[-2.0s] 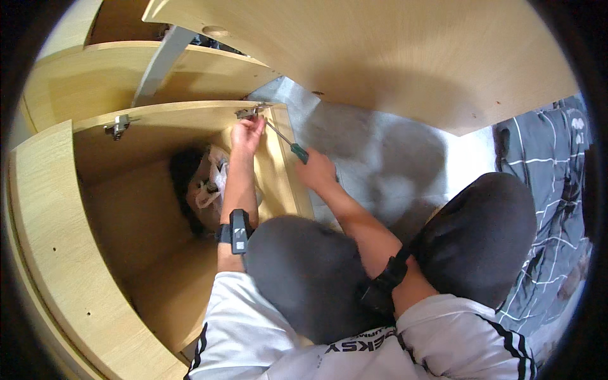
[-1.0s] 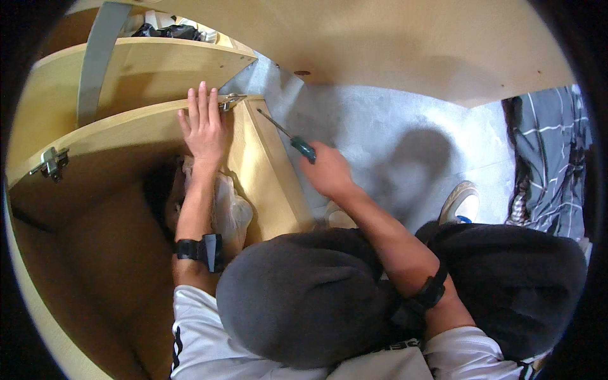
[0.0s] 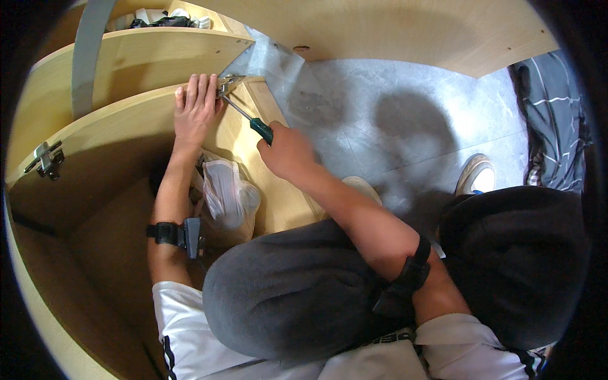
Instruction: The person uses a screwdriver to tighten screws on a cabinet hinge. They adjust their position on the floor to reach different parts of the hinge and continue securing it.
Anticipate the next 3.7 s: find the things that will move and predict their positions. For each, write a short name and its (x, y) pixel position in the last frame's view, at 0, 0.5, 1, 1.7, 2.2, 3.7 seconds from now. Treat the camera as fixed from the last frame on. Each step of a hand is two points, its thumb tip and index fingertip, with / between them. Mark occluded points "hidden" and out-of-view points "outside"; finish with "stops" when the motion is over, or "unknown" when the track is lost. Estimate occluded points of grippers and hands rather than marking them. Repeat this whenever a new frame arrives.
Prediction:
left hand: (217, 99)/(213, 76) (215, 101)/(213, 76) (215, 99)/(213, 77) (216, 100)/(212, 78) (224, 108)/(216, 120) (219, 96)/(227, 112)
right hand: (265, 141)/(273, 134) (270, 135)/(275, 133) (272, 133)/(275, 130) (271, 129)/(275, 121) (277, 134)/(282, 127) (263, 125)/(276, 128)

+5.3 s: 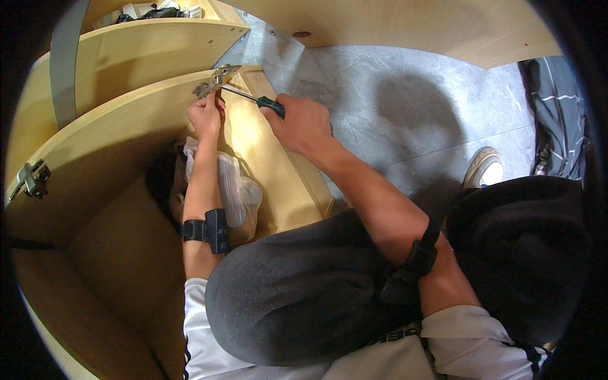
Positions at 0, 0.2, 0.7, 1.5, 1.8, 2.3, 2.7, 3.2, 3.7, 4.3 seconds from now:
green-handled screwdriver: (259, 101) (259, 102) (254, 111) (228, 134) (224, 136) (231, 132) stops
left hand: (212, 89)/(222, 105) (211, 90)/(222, 104) (212, 90)/(223, 102) (209, 94)/(219, 88) stops
right hand: (266, 110)/(282, 112) (265, 111)/(281, 112) (258, 120)/(274, 123) (233, 137)/(226, 158) (221, 148)/(226, 159) (229, 149)/(240, 146) (233, 148)/(247, 142) (234, 148)/(250, 142) (233, 149)/(246, 147) (236, 149)/(253, 144)

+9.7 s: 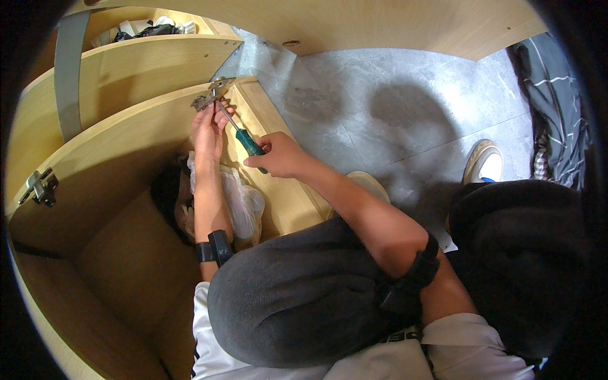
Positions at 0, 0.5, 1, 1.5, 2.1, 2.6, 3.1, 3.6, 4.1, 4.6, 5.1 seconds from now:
green-handled screwdriver: (239, 132) (241, 133) (248, 126) (250, 123) (251, 122) (249, 122) (251, 121) (250, 121) (248, 120) (252, 115) (245, 116)
right hand: (247, 163)/(256, 157) (252, 160)/(258, 152) (256, 138)/(263, 142) (259, 134)/(266, 140) (256, 131)/(265, 137) (256, 132)/(267, 140) (256, 131)/(266, 136) (257, 131)/(266, 137) (254, 129)/(266, 135) (256, 124)/(272, 129) (234, 114)/(243, 121)

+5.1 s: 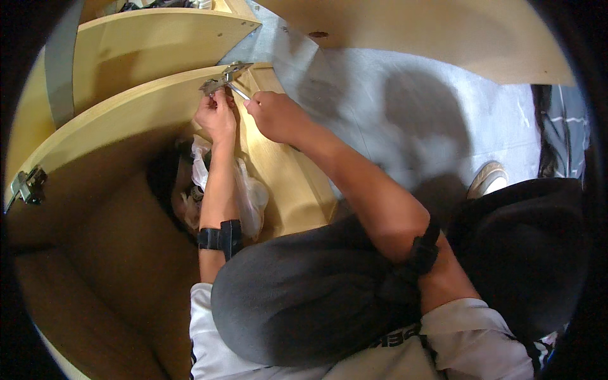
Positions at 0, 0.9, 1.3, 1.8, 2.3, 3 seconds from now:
green-handled screwdriver: (257, 104) (267, 133) (263, 139) (258, 142) (258, 145) (251, 146)
right hand: (246, 102)/(254, 110) (229, 86)/(232, 97) (228, 86)/(230, 97) (226, 87)/(228, 96) (226, 91)/(231, 97) (224, 90)/(221, 102)

